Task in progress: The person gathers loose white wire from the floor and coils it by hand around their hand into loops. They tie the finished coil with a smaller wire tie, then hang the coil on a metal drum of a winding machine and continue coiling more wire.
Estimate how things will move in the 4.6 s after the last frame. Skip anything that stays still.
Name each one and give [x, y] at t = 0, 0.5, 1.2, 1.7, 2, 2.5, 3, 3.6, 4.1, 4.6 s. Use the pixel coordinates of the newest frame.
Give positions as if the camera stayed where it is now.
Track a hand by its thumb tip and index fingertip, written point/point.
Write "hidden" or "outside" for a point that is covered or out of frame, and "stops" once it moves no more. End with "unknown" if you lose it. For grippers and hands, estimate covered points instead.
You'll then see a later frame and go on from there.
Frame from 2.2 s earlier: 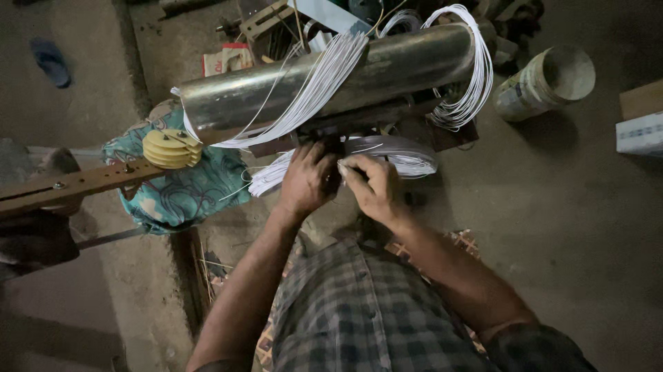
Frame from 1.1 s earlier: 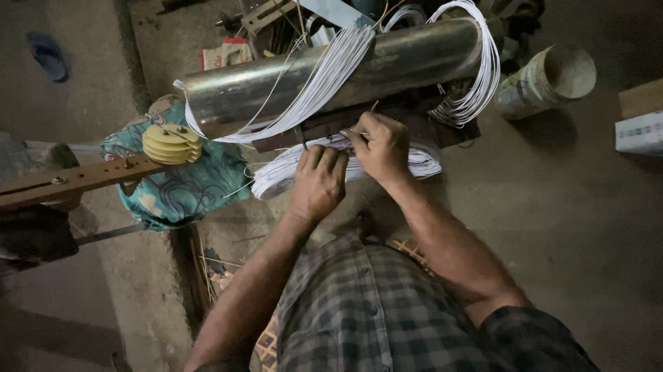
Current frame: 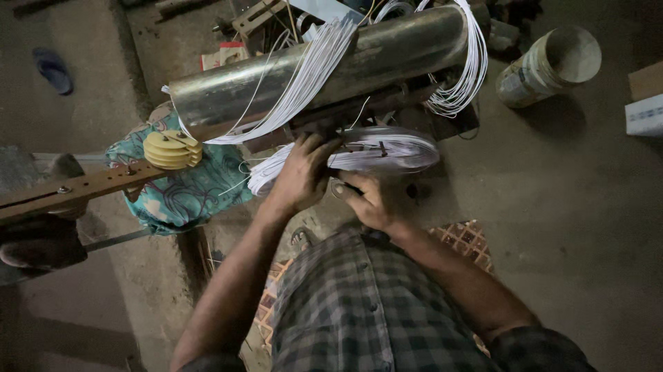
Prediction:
thin white tie wire: [337, 178] hidden hidden [392, 174] [406, 181] [343, 140] [342, 124] [326, 174] stops
left hand: [324, 169]/[341, 132] [352, 142]/[350, 119] [358, 150]/[341, 126] [350, 134]/[354, 149] [346, 145]/[337, 148] [337, 144]/[326, 151] [335, 147]/[327, 150] [295, 179]/[277, 164] [163, 89]/[160, 96] [281, 68]/[280, 60]
right hand: [338, 188]/[331, 175] [363, 149]/[356, 143] [381, 130]/[380, 131] [361, 123]/[361, 120] [386, 139]/[387, 140] [360, 195]/[357, 185] [413, 163]/[410, 165] [399, 173]/[400, 174] [451, 222]/[451, 231] [425, 260]/[425, 276]

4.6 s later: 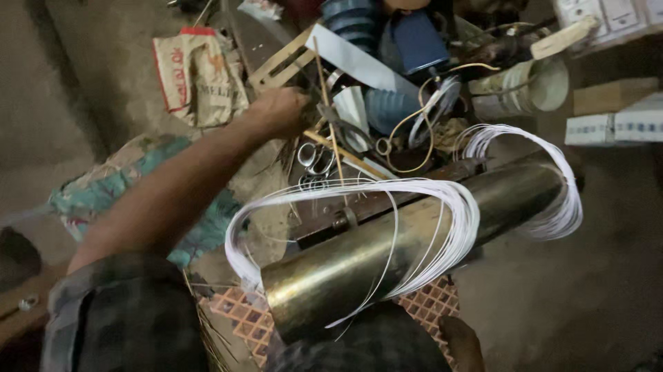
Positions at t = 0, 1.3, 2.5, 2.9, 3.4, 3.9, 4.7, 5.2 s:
dark cutting pliers: [345, 128] hidden [383, 244] [376, 232] [374, 240] [372, 233] [439, 199] hidden
thin white tie wire: [400, 305] [400, 305] [395, 293] [397, 296] [400, 298] [392, 303] [355, 318] [383, 293]
right hand: [438, 312]/[436, 323] outside [400, 278]/[389, 266] [395, 270]/[388, 260] [397, 276]/[387, 263] [394, 265]/[384, 254] [438, 216]/[448, 208] [403, 279]/[396, 267]

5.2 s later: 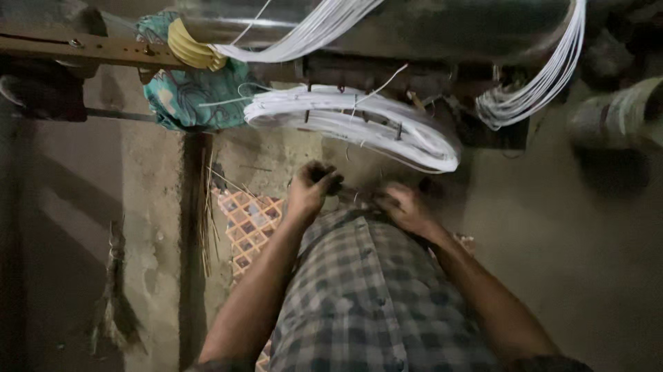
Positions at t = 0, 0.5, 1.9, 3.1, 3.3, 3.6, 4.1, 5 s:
thin white tie wire: [352, 196] hidden [434, 228] [493, 187] [509, 174] [445, 250] [354, 180] [347, 179]
left hand: [334, 172]/[332, 171] [352, 158]/[349, 113] [353, 148]/[346, 150] [344, 163]/[360, 159] [346, 160]/[357, 159] [348, 160]/[356, 158] [355, 154]/[356, 150] [355, 144]/[360, 134]
right hand: [382, 202]/[381, 190] [367, 188]/[363, 186] [355, 170]/[358, 150] [371, 164]/[367, 148] [375, 163]/[376, 147] [368, 164]/[373, 156] [351, 187]/[355, 181] [340, 185]/[349, 159]

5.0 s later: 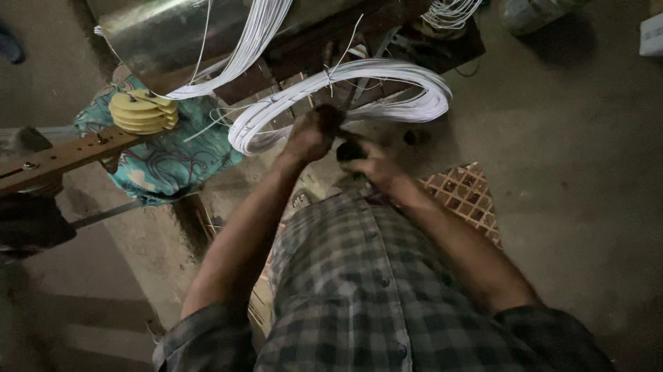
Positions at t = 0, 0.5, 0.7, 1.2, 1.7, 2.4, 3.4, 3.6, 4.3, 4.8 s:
thin white tie wire: [347, 157] [343, 158] [347, 153] [398, 159] [419, 172] hidden hidden hidden hidden hidden
left hand: [338, 122]/[338, 112] [338, 137]/[322, 118] [338, 135]/[325, 124] [348, 128]/[328, 128] [339, 133]/[328, 127] [329, 136]/[325, 138] [327, 128]/[330, 131] [323, 121]/[330, 130] [316, 133]/[319, 129] [305, 131]/[311, 133]
right hand: [345, 165]/[339, 138] [340, 165]/[339, 148] [345, 159]/[344, 143] [354, 125]/[348, 108] [386, 123]/[384, 118] [359, 166]/[355, 161] [344, 126]/[332, 116] [342, 126]/[330, 114] [352, 161]/[342, 149] [400, 86]/[409, 72]

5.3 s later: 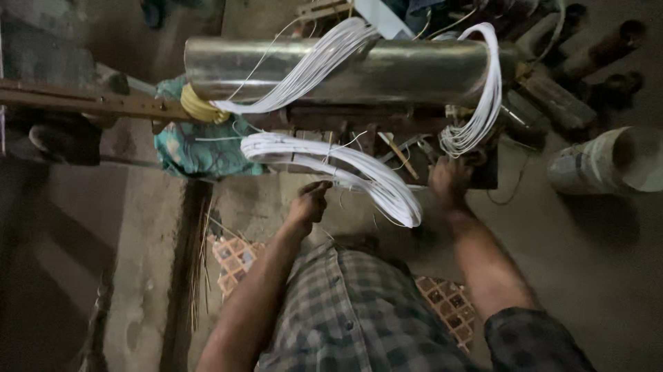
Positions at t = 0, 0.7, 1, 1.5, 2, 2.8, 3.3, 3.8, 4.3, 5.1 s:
dark cutting pliers: hidden [368, 239] [346, 219] [344, 205] [343, 200] [440, 206] [432, 161] hidden hidden hidden
thin white tie wire: [327, 231] [321, 238] [316, 242] [315, 243] hidden hidden [200, 248] [311, 242] [300, 242] [294, 236]
left hand: [322, 185]/[331, 187] [324, 195]/[328, 202] [325, 196]/[324, 204] [327, 197]/[327, 195] [337, 221]/[341, 214] [200, 240]/[207, 243] [197, 249]/[207, 249] [251, 220]/[257, 218] [278, 209]/[287, 209] [261, 199]/[266, 200]
right hand: [429, 165]/[443, 158] [369, 255]/[366, 241] [349, 232]/[347, 226] [343, 217]/[345, 220] [337, 210]/[338, 207] [429, 209]/[434, 210] [419, 170]/[432, 154] [398, 235]/[401, 235] [330, 229]/[337, 219] [330, 260]/[338, 251]

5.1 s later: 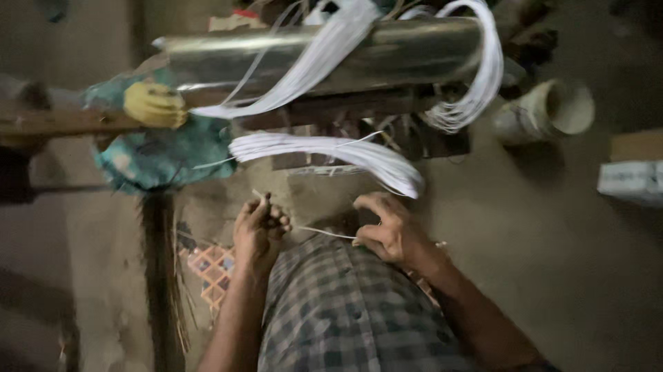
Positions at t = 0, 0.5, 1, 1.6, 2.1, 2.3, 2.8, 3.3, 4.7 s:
large white wire coil: [331, 153] [331, 153] [331, 153] [331, 153] [331, 153] [331, 153] [333, 158] [331, 180] [337, 148]
small white wire coil: [474, 67] [474, 67] [474, 67] [474, 67] [474, 67] [474, 67] [474, 67] [474, 67] [522, 91]
thin white tie wire: [309, 229] [391, 197] [446, 176] [393, 130] hidden hidden hidden hidden hidden
left hand: [263, 200]/[267, 200] [267, 204]/[269, 205] [281, 264]/[276, 263] [269, 299]/[270, 301] [256, 233]/[242, 231] [260, 174]/[226, 155] [261, 146]/[253, 147] [254, 196]/[245, 193] [260, 156]/[253, 156]
right hand: [355, 245]/[360, 235] [429, 255]/[428, 257] [464, 188]/[466, 185] [394, 131]/[403, 124] [419, 185]/[417, 156] [387, 185]/[404, 160] [402, 173]/[411, 174] [404, 175]/[411, 177] [541, 90]/[534, 95]

